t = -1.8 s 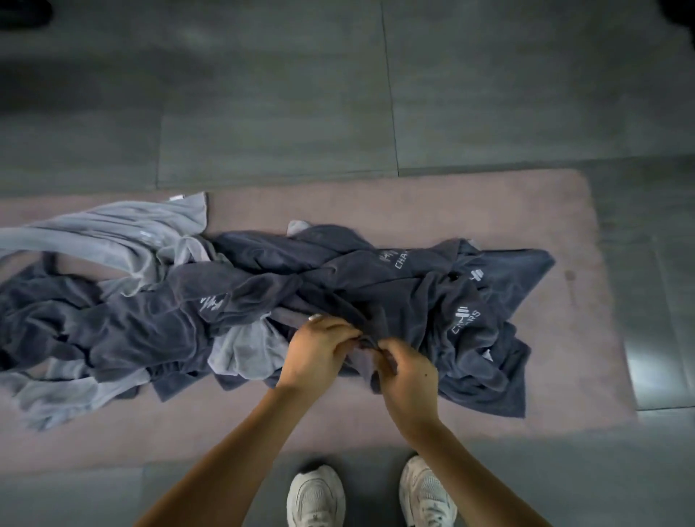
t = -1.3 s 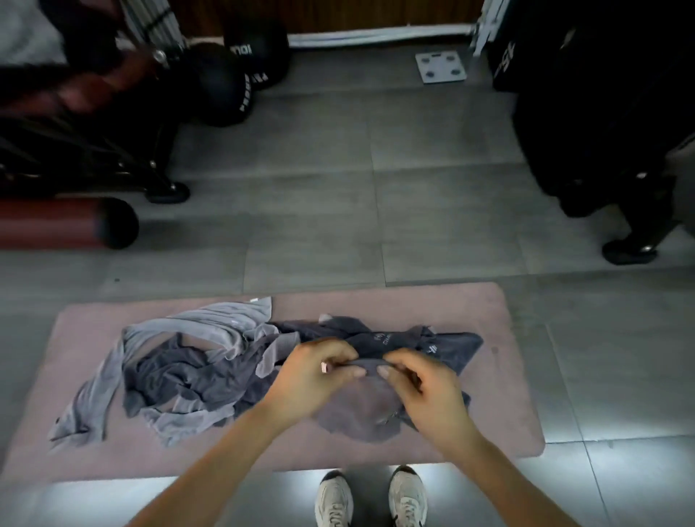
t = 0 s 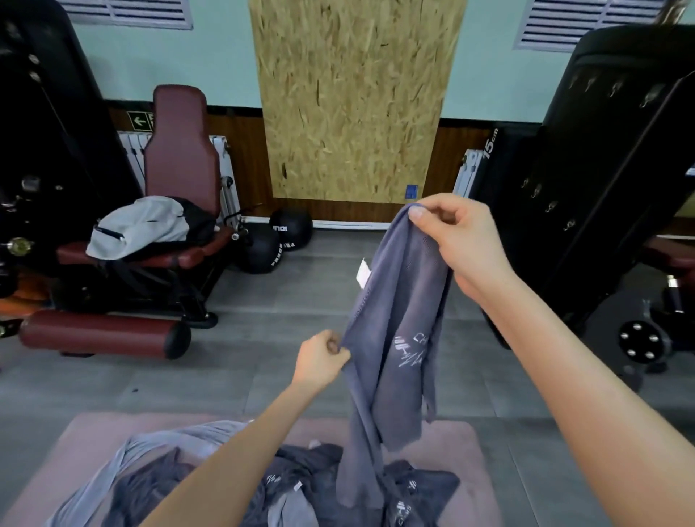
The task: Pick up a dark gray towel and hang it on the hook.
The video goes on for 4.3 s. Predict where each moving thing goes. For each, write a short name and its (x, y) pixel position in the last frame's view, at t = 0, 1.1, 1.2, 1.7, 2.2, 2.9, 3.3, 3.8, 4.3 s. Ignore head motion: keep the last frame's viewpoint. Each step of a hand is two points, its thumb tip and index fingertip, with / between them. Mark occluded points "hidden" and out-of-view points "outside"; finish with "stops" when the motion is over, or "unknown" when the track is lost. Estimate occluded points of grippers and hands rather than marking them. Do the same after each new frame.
dark gray towel with white logo and tag: (396, 342) (358, 418) (370, 405) (387, 422) (329, 461) (379, 358) (384, 363) (323, 430) (334, 420)
left hand: (343, 352)/(342, 350) (325, 372)/(318, 367) (338, 383)/(326, 379) (376, 365)/(362, 368) (342, 367)/(333, 358) (324, 422)/(306, 417) (277, 375)/(268, 388) (327, 357)/(321, 347) (315, 348)/(312, 343)
right hand: (411, 209)/(403, 209) (340, 282)/(338, 285) (355, 259)/(353, 263) (395, 341)/(392, 301) (339, 355)/(344, 357) (402, 229)/(399, 235) (436, 264)/(434, 264) (390, 333)/(387, 323) (343, 320)/(359, 319)

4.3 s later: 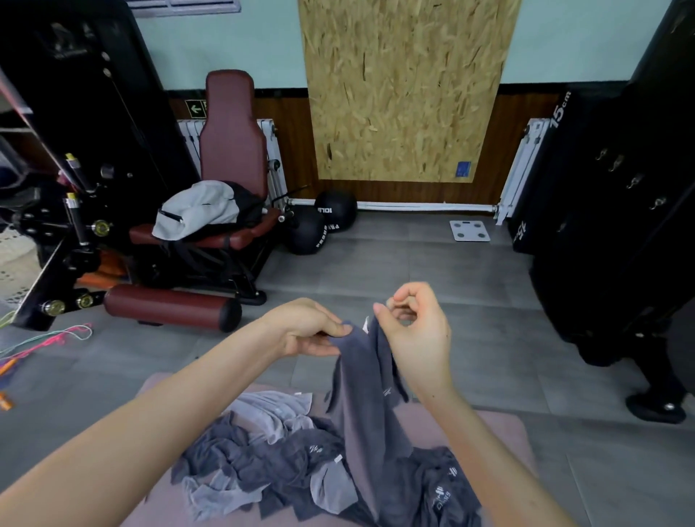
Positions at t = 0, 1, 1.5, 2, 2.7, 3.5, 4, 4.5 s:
dark gray towel with white logo and tag: (367, 407) (320, 392) (320, 363) (296, 331) (350, 375) (394, 394) (403, 387) (396, 391)
left hand: (350, 333)/(347, 328) (315, 290)/(332, 294) (251, 209)/(265, 209) (208, 193)/(224, 188) (213, 292)/(224, 286) (271, 310)/(267, 320) (316, 324)/(310, 330) (286, 320)/(296, 305)
right hand: (378, 307)/(395, 306) (335, 337)/(340, 319) (337, 347)/(351, 343) (410, 440)/(406, 438) (492, 373)/(512, 374) (536, 343)/(548, 356) (503, 324)/(509, 333) (530, 334)/(520, 337)

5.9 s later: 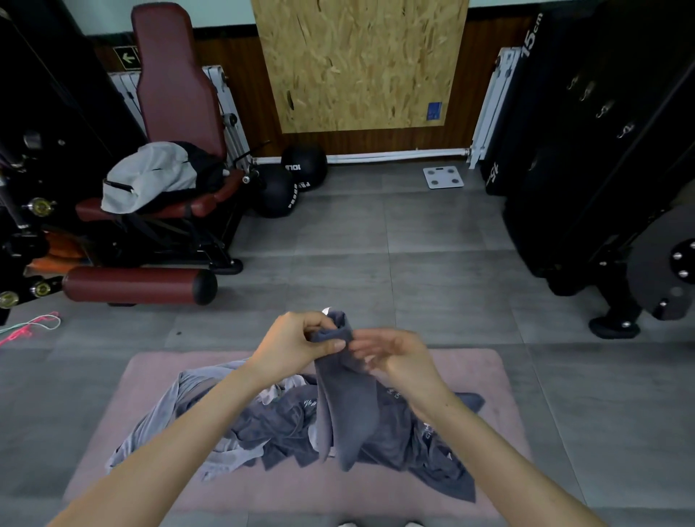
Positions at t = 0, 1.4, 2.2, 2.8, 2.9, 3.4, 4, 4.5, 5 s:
dark gray towel with white logo and tag: (345, 389) (383, 346) (397, 336) (443, 337) (449, 330) (462, 354) (429, 353) (482, 348) (534, 237)
left hand: (344, 345)/(336, 342) (307, 282)/(307, 273) (322, 294)/(329, 296) (355, 284)/(356, 278) (361, 284)/(359, 292) (390, 320)/(405, 350) (375, 301)/(367, 300) (452, 287)/(436, 260) (501, 187)/(487, 163)
right hand: (378, 369)/(352, 333) (449, 277)/(484, 278) (463, 326)/(466, 324) (481, 284)/(470, 279) (480, 288)/(467, 279) (482, 295)/(467, 255) (503, 323)/(505, 295) (547, 325)/(565, 282) (606, 221)/(629, 206)

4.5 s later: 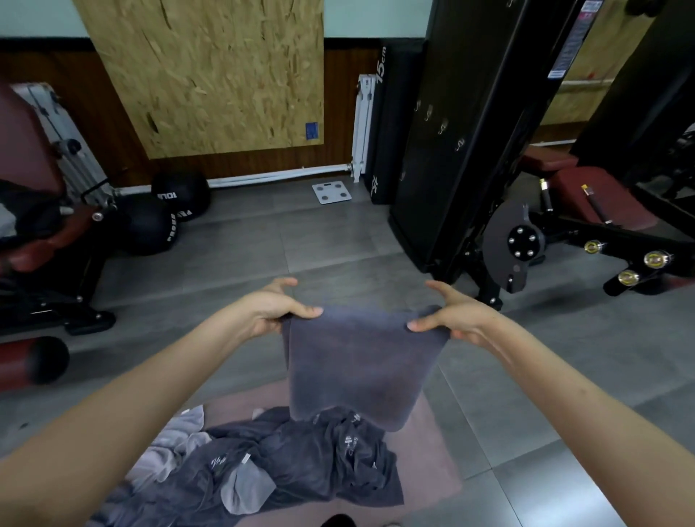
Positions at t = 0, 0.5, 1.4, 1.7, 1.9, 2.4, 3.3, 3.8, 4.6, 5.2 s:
dark gray towel with white logo and tag: (358, 364) (393, 246) (371, 122) (376, 132) (376, 139) (386, 154) (381, 158) (393, 171) stops
left hand: (321, 309)/(305, 283) (357, 203)/(342, 181) (351, 113)/(349, 112) (355, 133)/(353, 134) (354, 148)/(354, 149) (376, 162)/(383, 163) (384, 170)/(383, 167) (401, 173)/(400, 176) (400, 181)/(399, 186) (401, 180)/(398, 180)
right hand: (407, 328)/(420, 284) (445, 224)/(459, 209) (402, 118)/(403, 116) (397, 128)/(401, 125) (395, 142)/(396, 140) (387, 171)/(386, 163) (387, 175)/(387, 173) (402, 182)/(400, 184) stops

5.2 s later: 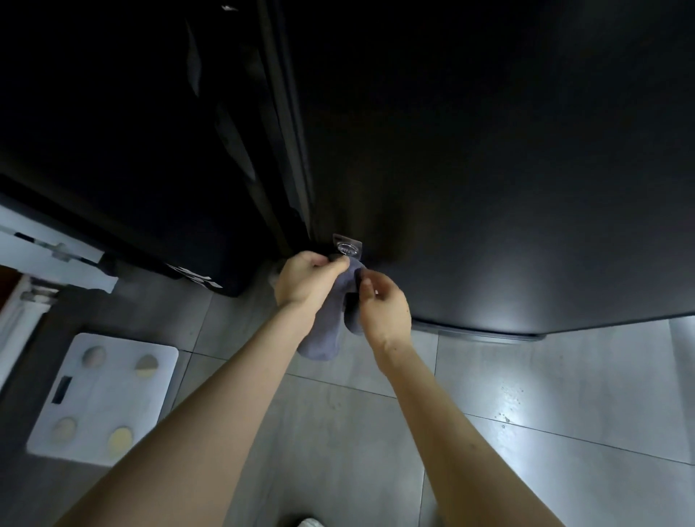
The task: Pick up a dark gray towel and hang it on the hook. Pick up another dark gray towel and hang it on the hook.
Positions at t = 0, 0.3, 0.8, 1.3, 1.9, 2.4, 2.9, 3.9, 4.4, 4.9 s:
dark gray towel with white logo and tag: (337, 310) (351, 309) (347, 298) stops
right hand: (362, 276)/(351, 275) (428, 316)/(410, 304) unknown

